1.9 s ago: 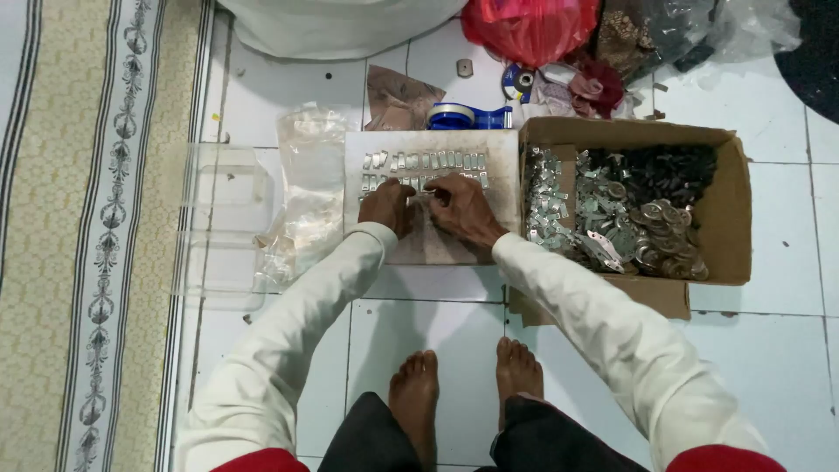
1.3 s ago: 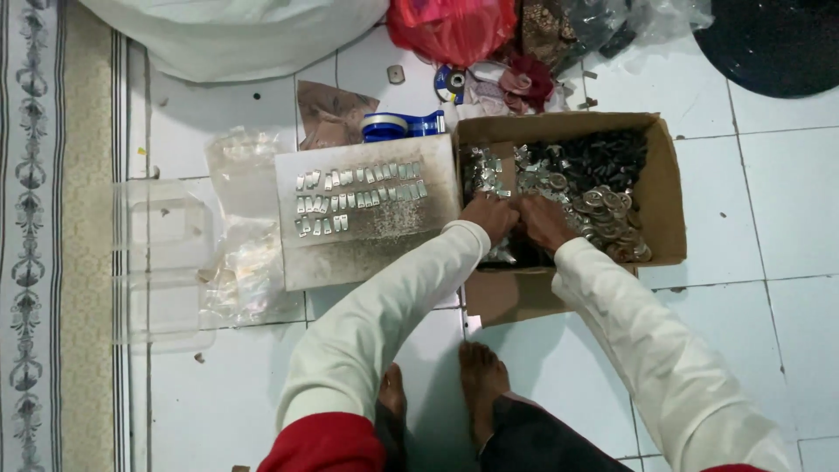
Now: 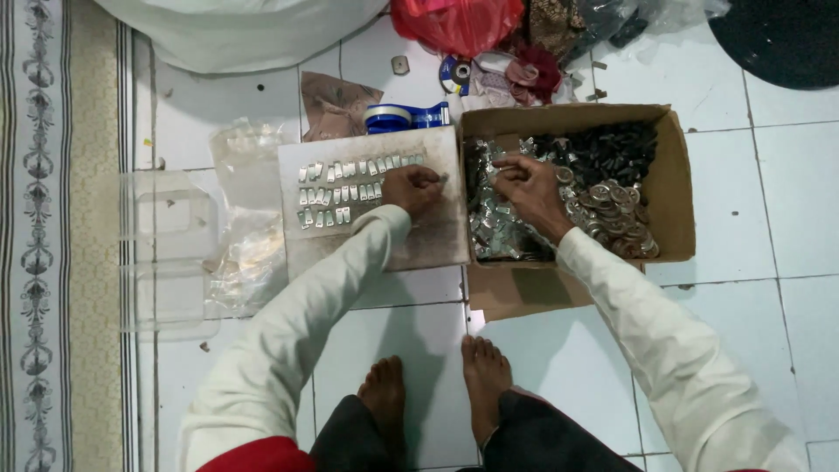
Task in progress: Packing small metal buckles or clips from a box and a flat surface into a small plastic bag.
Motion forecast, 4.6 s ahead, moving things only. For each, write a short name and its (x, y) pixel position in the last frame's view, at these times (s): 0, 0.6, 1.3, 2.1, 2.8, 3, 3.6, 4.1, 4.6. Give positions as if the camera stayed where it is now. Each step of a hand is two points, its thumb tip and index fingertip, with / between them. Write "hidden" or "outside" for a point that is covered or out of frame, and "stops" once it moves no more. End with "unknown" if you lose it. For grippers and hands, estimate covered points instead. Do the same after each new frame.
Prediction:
small silver metal clip: (439, 184) (352, 215) (346, 212) (353, 209) (360, 206) stops
small silver metal clip: (496, 164) (369, 201) (353, 208) (361, 207) (369, 205) stops
small silver metal clip: hidden hidden hidden hidden hidden hidden (514, 193) (438, 159) (379, 198)
small silver metal clip: hidden hidden hidden hidden hidden hidden (522, 194) (503, 165) (399, 194)
left hand: (438, 189)/(438, 177) (356, 222)/(352, 214) (358, 217)/(351, 210) (387, 205)/(384, 197) (503, 212)/(501, 221) (504, 215)/(504, 220) (514, 187)/(518, 183) (441, 155)/(442, 148) (377, 199)/(379, 198)
right hand: (489, 180)/(490, 164) (373, 211)/(363, 198) (368, 215)/(357, 198) (409, 186)/(400, 175) (519, 199)/(521, 204) (519, 200)/(520, 206) (522, 190)/(523, 189) (504, 171)/(508, 165) (399, 205)/(393, 195)

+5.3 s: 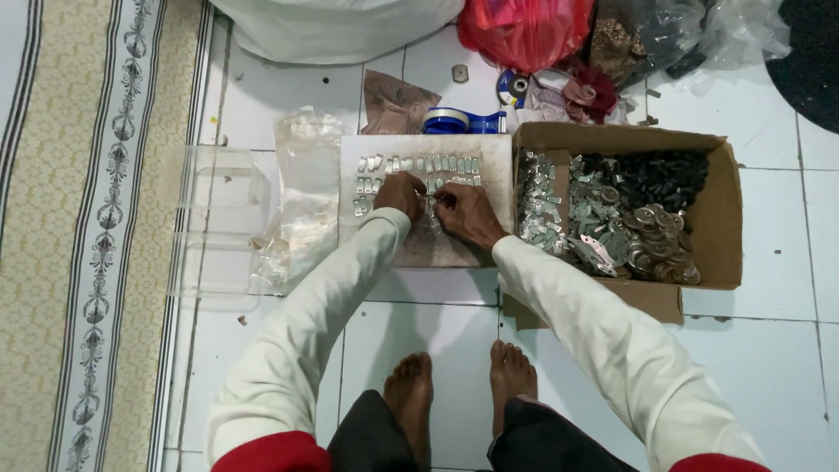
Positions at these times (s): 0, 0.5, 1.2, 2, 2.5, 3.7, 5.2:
small silver metal clip: hidden hidden hidden hidden (551, 201) (440, 198) hidden
small silver metal clip: hidden hidden hidden hidden (557, 208) (449, 194) hidden
left hand: (422, 200)/(425, 194) (423, 213)/(425, 203) (523, 209)/(530, 206) (540, 217)/(537, 226) (554, 203)/(552, 200) (442, 204)/(444, 203) (472, 208)/(480, 196)
right hand: (436, 206)/(429, 198) (437, 212)/(431, 194) (563, 200)/(561, 196) (559, 224)/(559, 207) (567, 213)/(563, 208) (458, 205)/(447, 188) (528, 175)/(524, 165)

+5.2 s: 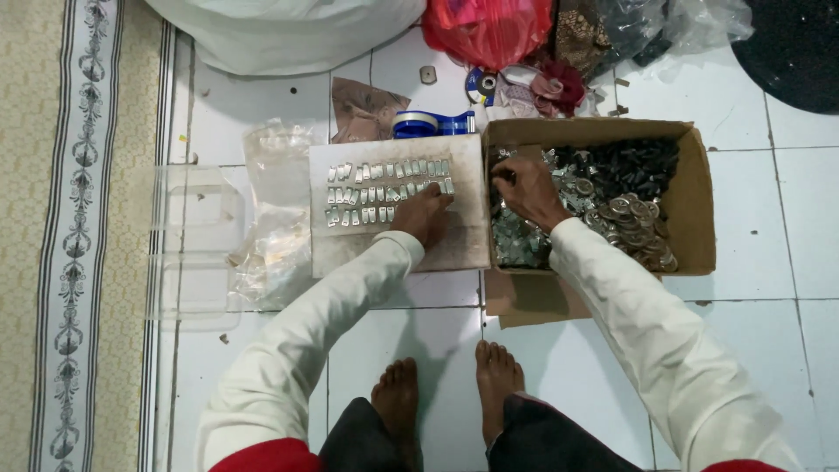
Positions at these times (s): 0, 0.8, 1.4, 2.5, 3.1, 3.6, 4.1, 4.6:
small silver metal clip: hidden hidden (533, 205) (432, 202) stops
small silver metal clip: hidden hidden (538, 195) (438, 199) (439, 204) stops
left hand: (443, 215)/(450, 202) (515, 208)/(515, 219) (528, 206)/(528, 200) (438, 203)/(412, 198) (425, 219)/(424, 204) (426, 216)/(427, 204) (490, 202)/(490, 201) (522, 213)/(521, 220)
right hand: (495, 178)/(491, 168) (538, 208)/(539, 212) (546, 196)/(544, 190) (440, 206)/(433, 197) (441, 211)/(439, 200) (442, 214)/(439, 202) (533, 183)/(532, 176) (546, 203)/(547, 216)

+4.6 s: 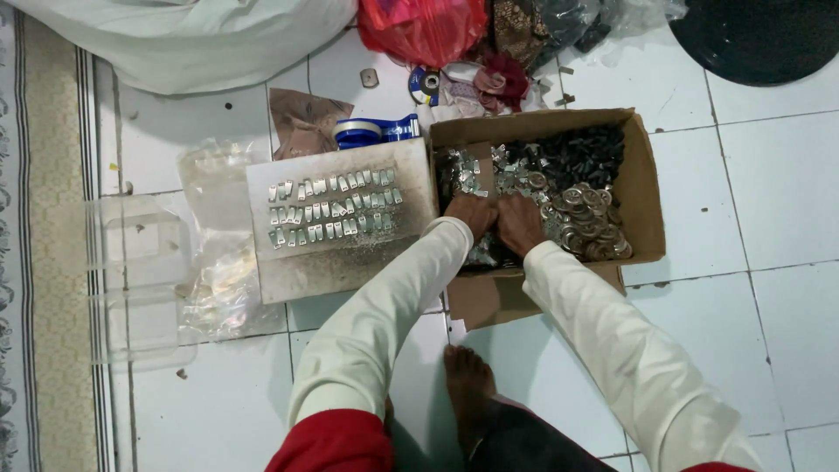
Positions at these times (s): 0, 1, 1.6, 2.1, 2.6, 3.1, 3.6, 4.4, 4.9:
small silver metal clip: hidden hidden hidden (481, 184) (434, 188) (403, 198) (405, 206) (403, 216) hidden
small silver metal clip: hidden hidden hidden (490, 192) (475, 177) (417, 203) (413, 203) (412, 214) hidden
left hand: (481, 215)/(481, 223) (483, 223)/(482, 220) (474, 211)/(470, 208) (481, 187)/(486, 188) (436, 182)/(442, 174) (405, 207)/(409, 206) (402, 207)/(406, 207) (315, 197)/(309, 202) (233, 249)/(221, 248)
right hand: (501, 206)/(503, 219) (502, 185)/(498, 174) (492, 208)/(498, 212) (485, 190)/(490, 188) (473, 183)/(477, 169) (419, 216)/(415, 204) (414, 210)/(409, 203) (427, 192)/(423, 185) (355, 193)/(357, 193)

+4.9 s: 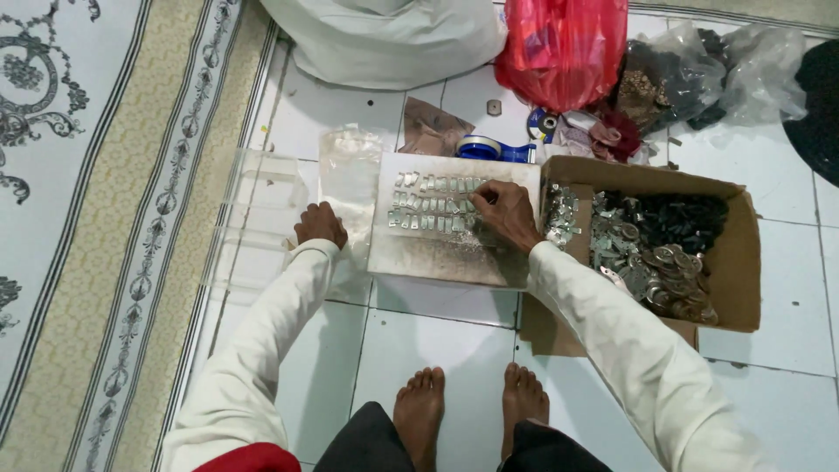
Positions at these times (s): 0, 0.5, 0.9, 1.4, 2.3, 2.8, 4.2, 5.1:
small clear plastic bag: (349, 210) (346, 213) (340, 214) (330, 209) (373, 163) (387, 168) (400, 215) (406, 208)
left hand: (339, 220)/(328, 217) (342, 218)/(318, 223) (319, 218)/(312, 217) (306, 203)/(317, 192) (367, 165)/(357, 140) (375, 142)/(370, 144) (406, 186)/(403, 184) (389, 187)/(396, 181)
right hand: (471, 195)/(472, 196) (454, 201)/(454, 201) (460, 203)/(460, 203) (455, 207)/(456, 201) (421, 217)/(418, 215) (439, 242)/(440, 206) (407, 194)/(407, 190) (428, 190)/(419, 175)

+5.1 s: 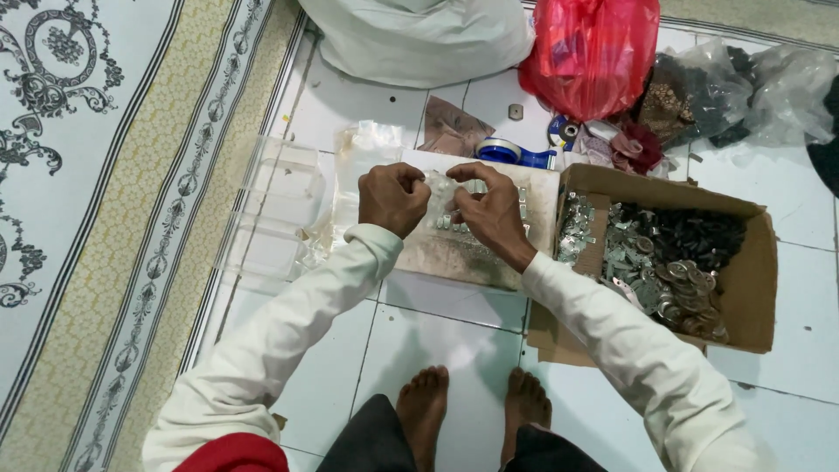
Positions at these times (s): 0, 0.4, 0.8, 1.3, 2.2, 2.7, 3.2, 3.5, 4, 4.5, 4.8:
small clear plastic bag: (435, 207) (431, 206) (416, 220) (418, 225) (404, 216) (404, 221) (401, 220) (401, 221) (401, 219) (407, 220) (409, 220)
small silver metal clip: hidden hidden hidden (521, 193) (521, 193) (518, 190) (529, 193) (527, 191) (544, 182) (468, 177) (420, 197)
left hand: (415, 185)/(422, 180) (418, 187)/(416, 182) (406, 188)/(408, 183) (413, 204)/(415, 193) (388, 199)/(389, 196) (391, 208)/(394, 204) (385, 209)/(387, 204) (382, 208)/(386, 205) (381, 209)/(387, 206) (396, 196)/(399, 198) (400, 189)/(402, 190)
right hand: (456, 191)/(448, 175) (448, 196)/(445, 183) (437, 202)/(429, 204) (432, 222)/(414, 187) (522, 188)/(529, 178) (512, 197)/(523, 192) (526, 199)/(529, 199) (523, 199)/(527, 193) (541, 188)/(540, 183) (469, 189)/(470, 174) (422, 202)/(418, 195)

